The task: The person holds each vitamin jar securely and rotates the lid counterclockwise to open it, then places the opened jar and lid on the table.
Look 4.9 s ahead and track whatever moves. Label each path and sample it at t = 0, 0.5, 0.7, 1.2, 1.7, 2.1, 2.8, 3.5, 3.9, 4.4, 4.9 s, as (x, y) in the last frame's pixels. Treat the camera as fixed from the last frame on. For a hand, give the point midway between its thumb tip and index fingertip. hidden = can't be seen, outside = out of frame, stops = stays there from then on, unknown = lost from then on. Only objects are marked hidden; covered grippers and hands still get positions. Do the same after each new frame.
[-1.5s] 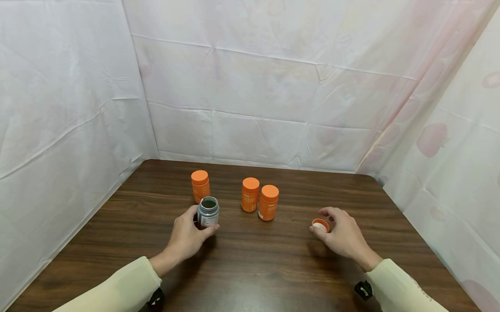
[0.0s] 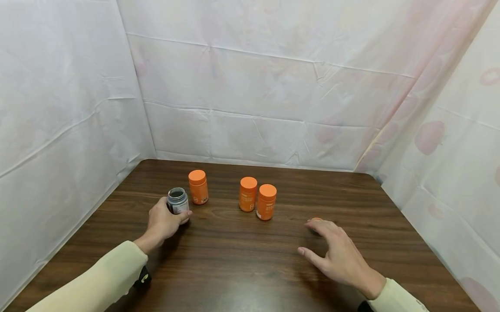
left hand: (178, 208) (174, 209) (172, 209) (176, 188) (193, 175) (201, 170) (198, 170) (197, 176) (198, 180) (199, 181) (204, 183)

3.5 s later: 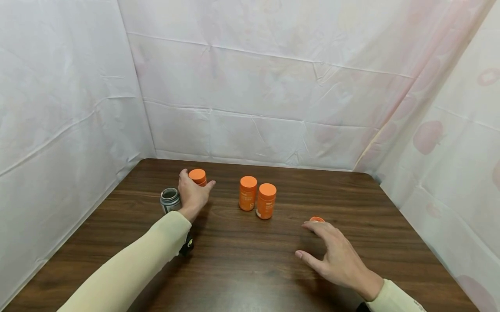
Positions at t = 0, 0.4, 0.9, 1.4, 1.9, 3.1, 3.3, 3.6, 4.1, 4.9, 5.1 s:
orange vitamin jar: (200, 185) (200, 185) (202, 185) (205, 186) (210, 195) (224, 214) (227, 216) (232, 223) (238, 227) (249, 235) (251, 237)
plain orange lid: (197, 175) (197, 175) (199, 175) (203, 175) (210, 184) (226, 201) (229, 204) (236, 210) (245, 216) (258, 226) (261, 229)
left hand: (197, 176) (198, 180) (199, 180) (204, 182) (211, 190) (227, 209) (230, 212) (238, 218) (245, 226) (256, 235) (259, 237)
right hand: (300, 241) (299, 242) (299, 242) (298, 241) (296, 240) (294, 239) (294, 238) (293, 239) (290, 240) (286, 241) (284, 242)

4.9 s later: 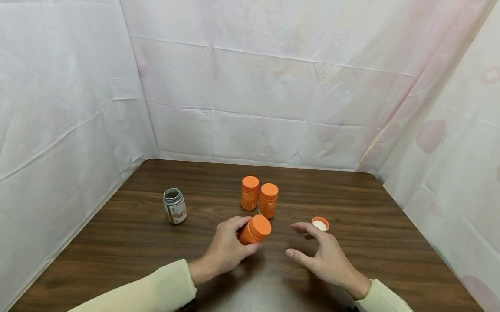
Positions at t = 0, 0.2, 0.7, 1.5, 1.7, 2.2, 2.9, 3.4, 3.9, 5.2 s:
orange vitamin jar: (251, 235) (253, 237) (257, 242) (263, 246) (263, 247) (263, 248) stops
plain orange lid: (260, 226) (263, 229) (268, 235) (276, 241) stops
left hand: (258, 235) (261, 237) (265, 243) (272, 250) stops
right hand: (288, 241) (286, 242) (281, 244) (275, 246) stops

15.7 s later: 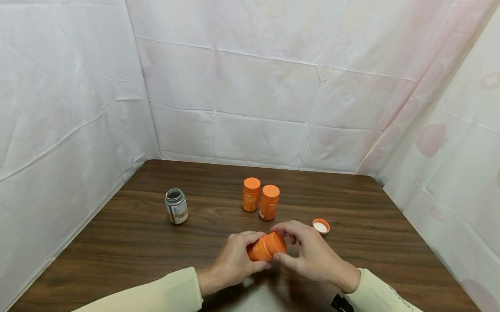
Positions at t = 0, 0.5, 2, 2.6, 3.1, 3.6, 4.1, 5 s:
plain orange lid: (276, 244) (276, 245) (276, 241) (277, 243) (282, 242) (288, 242) (292, 241) (293, 238)
right hand: (272, 247) (275, 248) (269, 245) (271, 247) (278, 248) (285, 246) (289, 245) (289, 242)

